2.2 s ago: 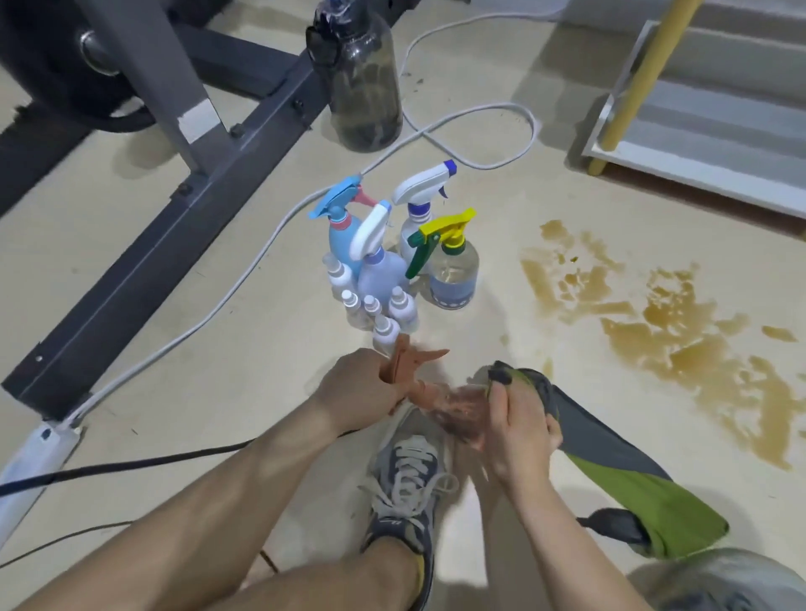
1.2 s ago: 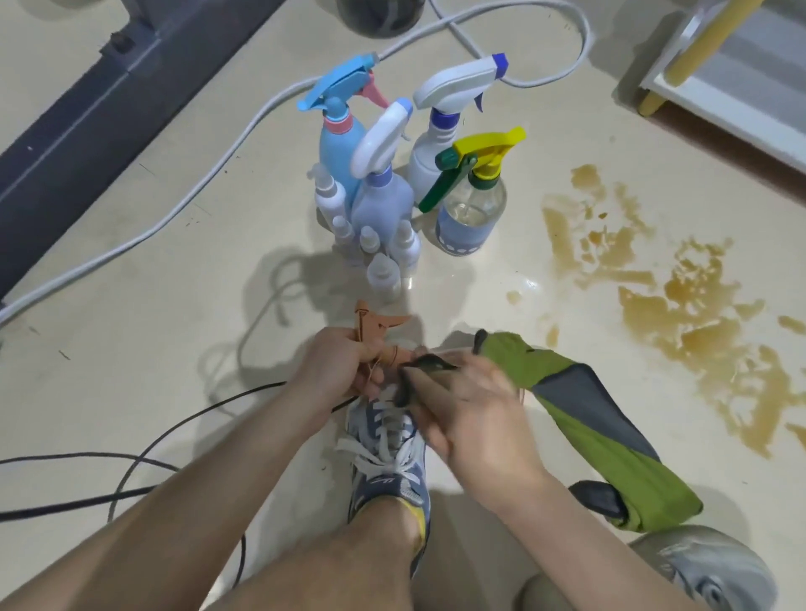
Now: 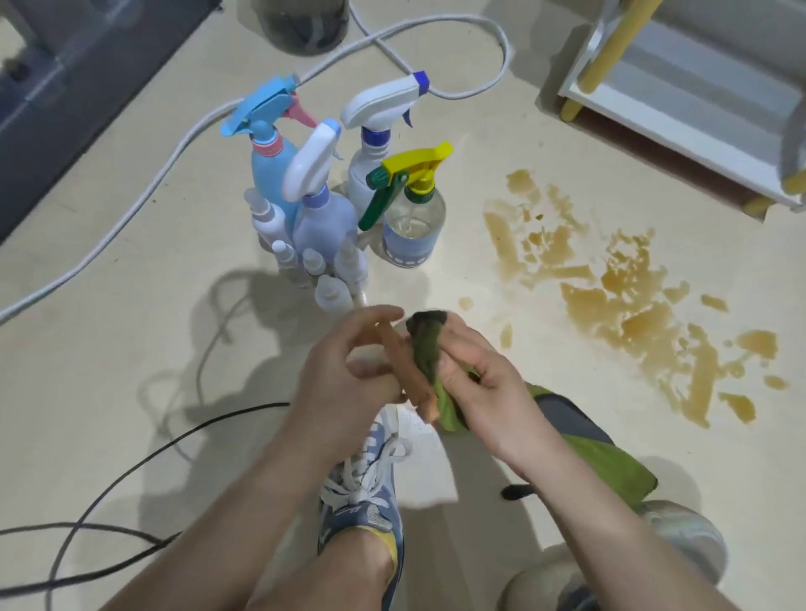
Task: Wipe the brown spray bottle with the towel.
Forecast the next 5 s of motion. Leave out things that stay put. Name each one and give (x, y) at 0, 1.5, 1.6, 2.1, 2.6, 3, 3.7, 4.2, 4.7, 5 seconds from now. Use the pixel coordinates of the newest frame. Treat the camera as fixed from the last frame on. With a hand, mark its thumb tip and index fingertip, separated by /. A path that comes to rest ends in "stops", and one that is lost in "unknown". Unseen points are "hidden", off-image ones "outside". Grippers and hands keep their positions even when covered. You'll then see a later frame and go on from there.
brown translucent spray bottle: (408, 368) (404, 369) (380, 361) (434, 345) (436, 341) (428, 340) (438, 341) (446, 342) (413, 344) (445, 329)
green and gray towel: (560, 426) (543, 424) (536, 410) (536, 425) (539, 425) (533, 432) (469, 407) (545, 431) stops
left hand: (407, 375)/(413, 322) (360, 371)/(377, 343) (361, 348)/(376, 318) (365, 326)/(384, 339) (363, 316)/(384, 327) (362, 326)/(381, 331) (398, 328)/(411, 293) (384, 327)/(393, 375) (411, 328)/(402, 331) (367, 369)/(383, 354)
right hand: (431, 354)/(408, 365) (459, 324)/(435, 346) (413, 358)/(407, 327) (364, 364)/(356, 338) (364, 353)/(355, 346) (360, 355)/(351, 350) (402, 302)/(406, 340) (404, 376)/(378, 359) (439, 322)/(439, 289) (397, 318)/(370, 331)

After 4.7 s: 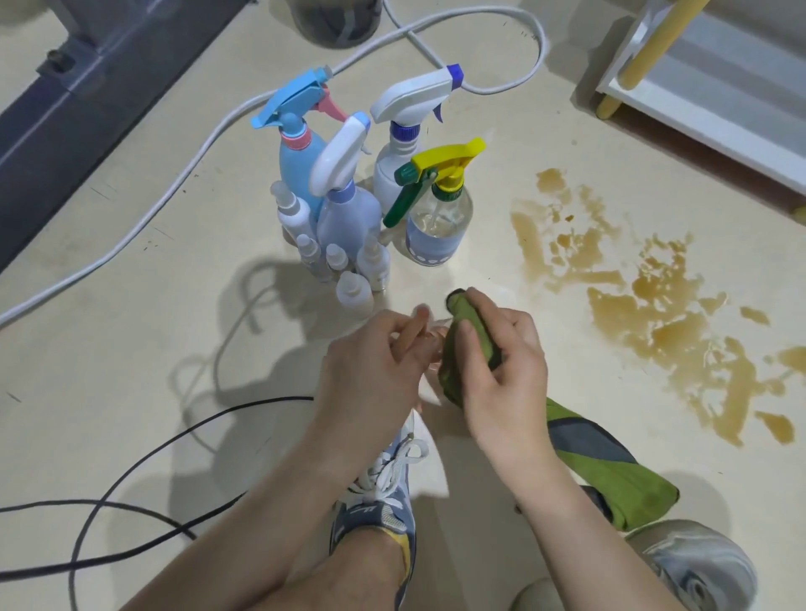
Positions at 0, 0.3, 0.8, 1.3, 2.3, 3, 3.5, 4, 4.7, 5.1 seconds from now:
brown translucent spray bottle: (436, 346) (467, 331) (472, 343) (453, 361) (426, 351) (421, 353) (417, 355) (397, 367) (443, 381) (417, 328)
green and gray towel: (573, 441) (569, 442) (564, 432) (571, 433) (510, 395) (436, 374) (471, 393) (476, 386) (498, 396) (494, 384)
left hand: (435, 330)/(425, 332) (389, 369)/(405, 355) (386, 397)/(417, 373) (391, 385)/(443, 361) (372, 372)/(392, 342) (376, 351)/(391, 345) (391, 364)/(402, 353) (371, 380)/(371, 372) (412, 427)/(431, 393) (385, 342)/(385, 328)
right hand: (464, 325)/(465, 291) (421, 319)/(393, 330) (433, 333)/(407, 333) (477, 311)/(456, 317) (509, 385)/(530, 368) (438, 329)/(424, 317) (465, 290)/(451, 308) (445, 338)/(435, 314) (462, 306)/(453, 316) (440, 368)/(466, 322)

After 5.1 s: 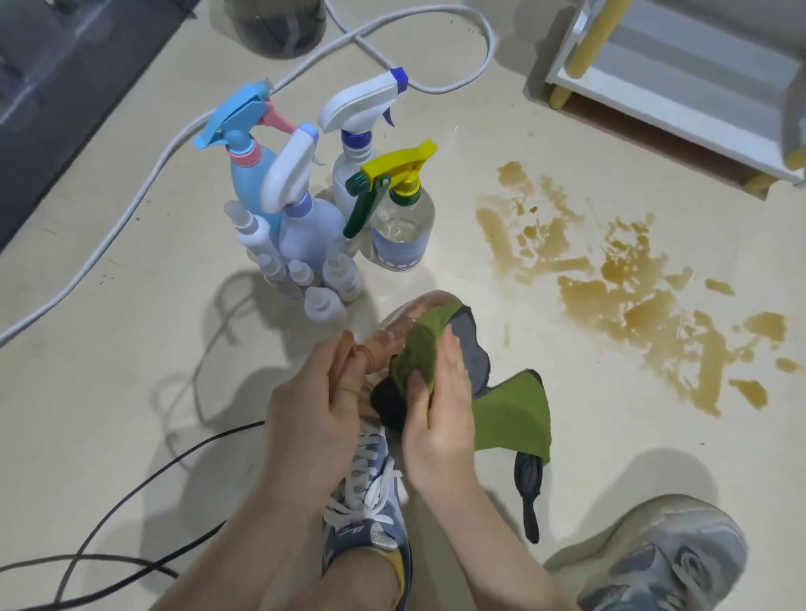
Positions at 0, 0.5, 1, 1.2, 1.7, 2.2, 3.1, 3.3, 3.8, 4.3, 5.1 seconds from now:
brown translucent spray bottle: (397, 333) (444, 306) (410, 329) (416, 335) (431, 350) (423, 324) (423, 324) (423, 324) (423, 324) (408, 344) (383, 377)
green and gray towel: (472, 384) (463, 386) (452, 379) (452, 382) (517, 367) hidden hidden hidden (735, 567) (441, 343) (430, 404)
left hand: (357, 355)/(356, 341) (353, 316)/(361, 339) (402, 291)/(404, 324) (423, 312)/(421, 367) (477, 336)/(471, 305) unknown
right hand: (417, 374)/(439, 325) (384, 363)/(383, 317) (448, 357)/(439, 328) (454, 332)/(438, 302) (523, 262)/(549, 322) unknown

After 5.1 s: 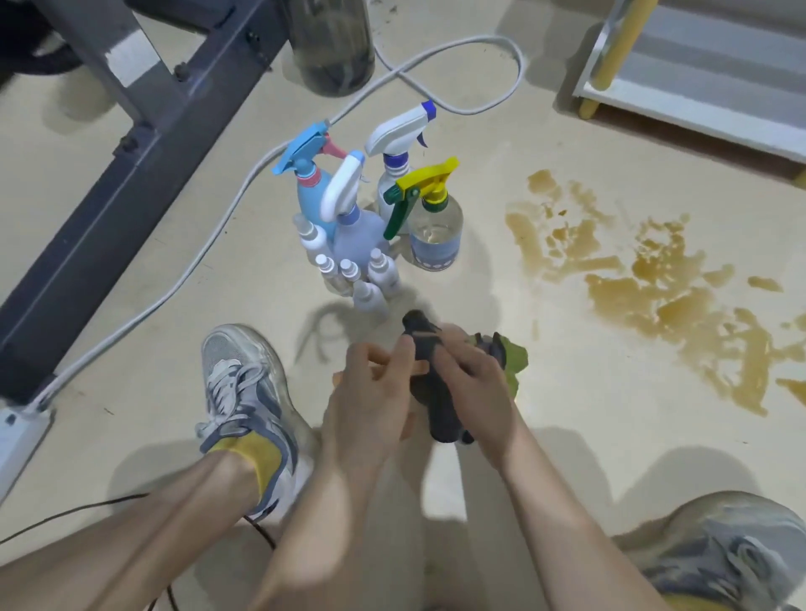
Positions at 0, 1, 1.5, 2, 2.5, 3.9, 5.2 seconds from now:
brown translucent spray bottle: (419, 368) (392, 394) (388, 374) (411, 385) (416, 376) (352, 524) (400, 405)
green and gray towel: (451, 375) (456, 371) (433, 363) (458, 396) (476, 402) outside (492, 397)
left hand: (410, 341)/(405, 361) (356, 380)/(365, 338) (371, 348)/(382, 325) (389, 369)/(412, 345) (405, 388)/(425, 364) unknown
right hand: (430, 348)/(411, 351) (414, 316)/(415, 347) (434, 336)/(414, 331) (442, 370)/(421, 365) (447, 371)/(445, 366) (534, 528)/(554, 520) (451, 350)/(452, 359)

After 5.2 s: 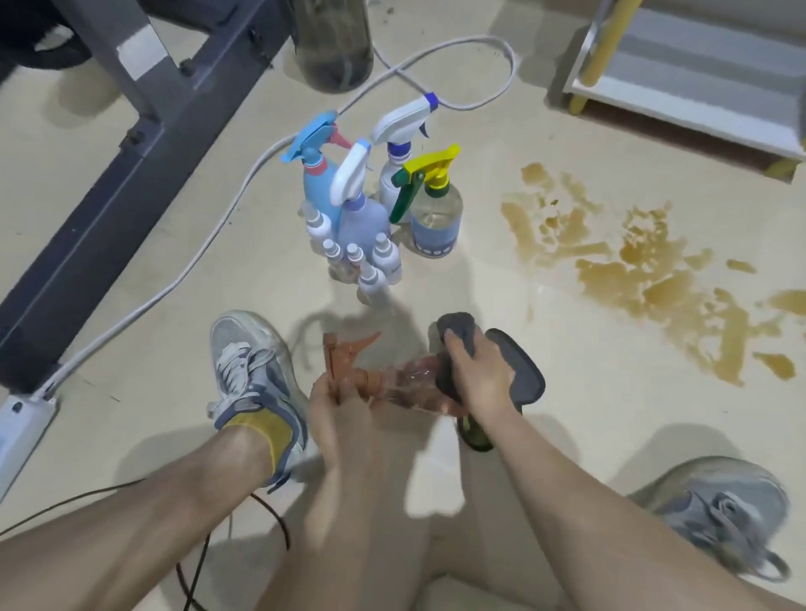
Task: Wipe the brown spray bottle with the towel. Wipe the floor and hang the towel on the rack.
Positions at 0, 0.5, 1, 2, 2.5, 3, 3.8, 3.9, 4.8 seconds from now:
brown translucent spray bottle: (407, 383) (409, 360) (394, 384) (407, 383) (411, 384) (419, 332) (425, 270) (426, 262) (426, 262)
green and gray towel: (494, 372) (496, 360) (467, 351) (460, 380) (467, 379) (453, 374) (575, 329) (617, 311) (566, 330)
left hand: (348, 374)/(363, 372) (377, 377)/(359, 353) (402, 386)/(375, 345) (375, 383)/(377, 349) (363, 361)/(377, 368) (415, 303)/(413, 301) (551, 253)/(535, 226) (626, 304)/(591, 270) (525, 318)/(510, 284)
right hand: (455, 328)/(455, 339) (473, 314)/(467, 332) (423, 353)/(413, 328) (446, 350)/(434, 353) (448, 344)/(441, 358) (449, 330)/(442, 328) (595, 299)/(568, 285) (639, 298)/(603, 265) (522, 378)/(520, 350)

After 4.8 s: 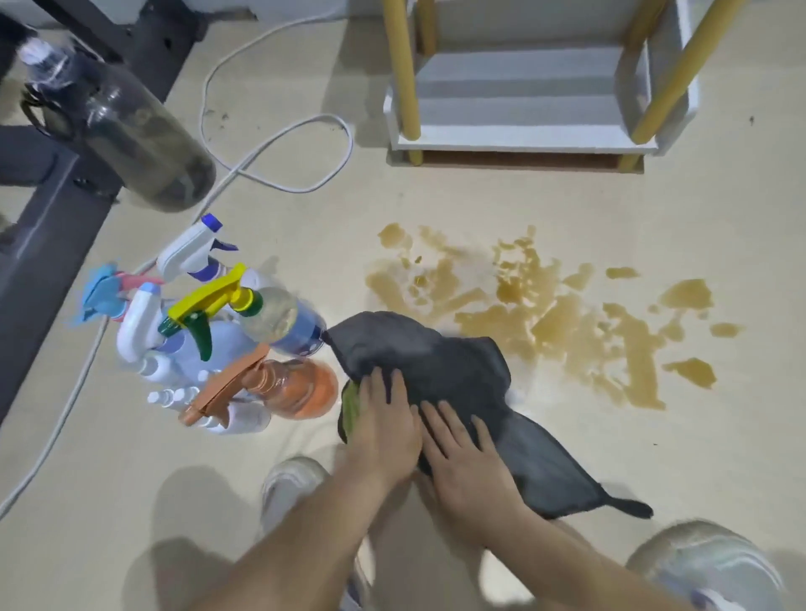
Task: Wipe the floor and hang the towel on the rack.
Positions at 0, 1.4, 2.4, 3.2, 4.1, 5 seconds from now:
green and gray towel: (460, 397) (580, 385) (582, 520) hidden hidden outside
left hand: (409, 399)/(388, 362) (517, 398)/(525, 361) (474, 463)/(500, 454) unknown
right hand: (423, 470)/(422, 430) (555, 413)/(543, 367) (637, 514)/(596, 450) unknown

